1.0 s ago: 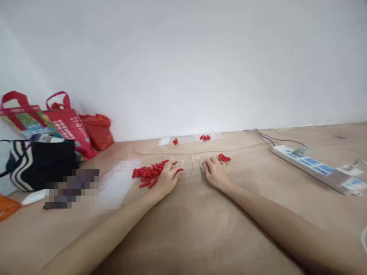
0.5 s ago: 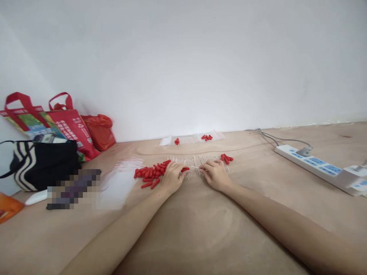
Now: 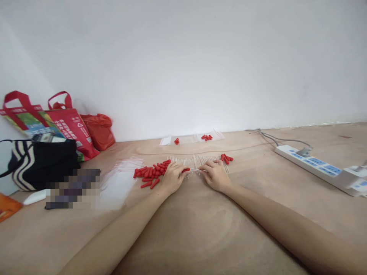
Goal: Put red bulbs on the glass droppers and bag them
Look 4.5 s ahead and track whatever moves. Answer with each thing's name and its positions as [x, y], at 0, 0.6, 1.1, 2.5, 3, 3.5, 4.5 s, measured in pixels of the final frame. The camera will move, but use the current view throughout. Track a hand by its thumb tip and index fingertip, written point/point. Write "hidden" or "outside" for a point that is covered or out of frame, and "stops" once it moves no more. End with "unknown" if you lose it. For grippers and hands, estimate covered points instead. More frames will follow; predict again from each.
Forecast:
red rubber bulb: [186, 170] [187, 170] [188, 174] [188, 174] [201, 152] [218, 152] [217, 155]
clear glass dropper tube: [196, 170] [195, 171] [194, 173] [194, 174] [210, 156] [225, 156] [221, 165]
left hand: [189, 171]/[189, 170] [189, 171]/[190, 172] [190, 174]/[191, 176] [189, 175]/[189, 176] [188, 175]/[187, 168] [188, 175]/[188, 170] [186, 171]/[181, 169]
right hand: [202, 171]/[199, 171] [201, 173]/[197, 171] [202, 173]/[197, 174] [198, 174]/[196, 175] [212, 158]/[211, 159] [220, 157]/[223, 154] [222, 155]/[223, 155]

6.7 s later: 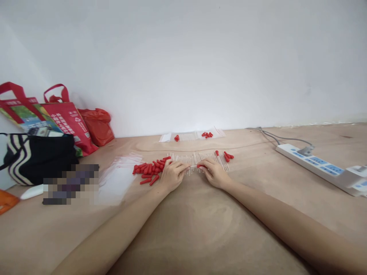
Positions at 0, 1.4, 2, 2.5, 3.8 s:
red rubber bulb: [200, 166] [201, 169] [201, 173] [201, 168] [219, 152]
clear glass dropper tube: [192, 167] [192, 169] [193, 173] [193, 170] [224, 161]
left hand: [188, 168]/[191, 168] [189, 169]/[191, 169] [191, 173]/[190, 176] [191, 170]/[192, 172] [185, 169]/[181, 168]
right hand: [201, 168]/[196, 168] [199, 171]/[197, 170] [198, 176]/[196, 175] [197, 172]/[196, 171] [225, 150]/[227, 149]

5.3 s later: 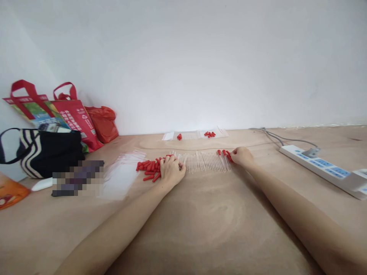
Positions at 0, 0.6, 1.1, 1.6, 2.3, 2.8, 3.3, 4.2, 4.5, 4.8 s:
red rubber bulb: [229, 154] [205, 162] [205, 164] [204, 165] [203, 167] [203, 170] [201, 170] [237, 139] [227, 148] [227, 151]
clear glass dropper tube: hidden [187, 163] [191, 163] [193, 165] [195, 167] [195, 170] [195, 170] [236, 155] [232, 161] [232, 163]
left hand: [183, 165]/[181, 168] [180, 164]/[179, 167] [188, 164]/[185, 166] [190, 166]/[189, 167] [189, 168]/[195, 168] [189, 170]/[195, 171] [191, 169]/[197, 171] [187, 167]/[187, 163] stops
right hand: [232, 156]/[231, 158] [208, 163]/[204, 159] [205, 166]/[204, 165] [203, 166]/[202, 166] [203, 169]/[199, 170] [201, 173]/[199, 173] [199, 172]/[197, 172] [236, 143]/[233, 144] [228, 153]/[228, 153] [232, 150]/[233, 148]

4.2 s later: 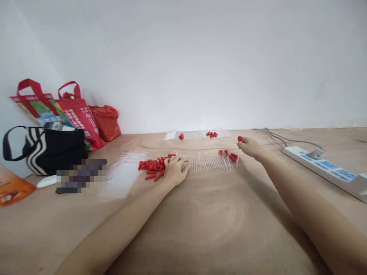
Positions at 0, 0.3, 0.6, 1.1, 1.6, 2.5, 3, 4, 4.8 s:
red rubber bulb: [240, 139] [230, 148] [229, 152] stops
clear glass dropper tube: [238, 155] [234, 161] stops
red rubber bulb: hidden hidden hidden [234, 155] [206, 160] [205, 163] [206, 164] stops
clear glass dropper tube: hidden hidden hidden hidden hidden hidden [186, 166] [197, 164] [198, 166]
left hand: [189, 166]/[189, 163] [189, 167]/[188, 164] [189, 166]/[188, 162] [186, 165]/[183, 162] [188, 162]/[185, 162] [184, 162]/[183, 164] [184, 173]/[183, 172] [192, 165]/[192, 166] [188, 167]/[198, 167]
right hand: [238, 143]/[235, 144] [230, 153]/[230, 154] [234, 150]/[235, 148] [235, 153]/[238, 157] [207, 164]/[203, 160] [205, 165]/[204, 164] [206, 166]/[206, 166] [206, 167]/[204, 167] [205, 167]/[202, 168]

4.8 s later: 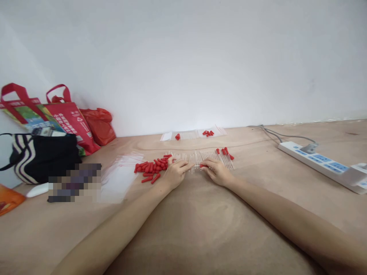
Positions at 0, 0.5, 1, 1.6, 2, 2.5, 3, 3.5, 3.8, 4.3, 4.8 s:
red rubber bulb: [203, 166] [202, 169] [201, 172] [203, 163] [202, 167] [205, 151] [234, 147] [229, 151] stops
clear glass dropper tube: [196, 166] [195, 169] [194, 171] [195, 166] [194, 170] [197, 161] [237, 158] [234, 161] stops
red rubber bulb: [232, 157] [232, 157] [232, 157] [232, 157] [232, 157] [232, 157] [232, 157] [232, 157] [231, 157] [232, 150] [202, 173]
left hand: [185, 167]/[195, 167] [185, 169]/[194, 168] [188, 171]/[194, 172] [192, 168]/[194, 162] [192, 169]/[194, 162] [194, 169]/[192, 155] [190, 167]/[189, 157] [190, 169]/[190, 164] [188, 168]/[186, 164] [186, 166]/[185, 165] [190, 159]/[189, 161]
right hand: [202, 167]/[199, 168] [202, 170]/[198, 171] [200, 173]/[198, 174] [199, 167]/[197, 162] [199, 169]/[197, 171] [201, 156]/[202, 153] [231, 151]/[233, 149] [233, 159]/[231, 156] [233, 160]/[232, 159] [235, 151]/[236, 155] [209, 174]/[206, 174]

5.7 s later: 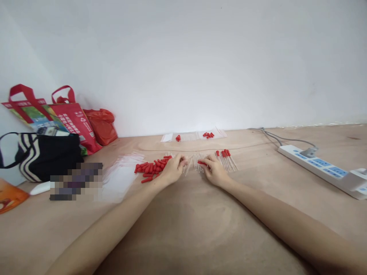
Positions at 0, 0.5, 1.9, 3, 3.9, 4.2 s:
red rubber bulb: [202, 163] [199, 167] [200, 173] [201, 174] [200, 163] [205, 150]
clear glass dropper tube: [188, 166] [189, 167] [192, 173] [191, 174] [191, 169] [199, 163]
left hand: [185, 158]/[186, 160] [185, 170]/[190, 169] [182, 174]/[192, 174] [188, 174]/[186, 178] [188, 172]/[187, 178] [188, 172]/[191, 171]
right hand: [203, 164]/[199, 161] [199, 170]/[196, 168] [198, 176]/[196, 176] [198, 177]/[198, 177] [197, 170]/[199, 167] [201, 156]/[201, 152]

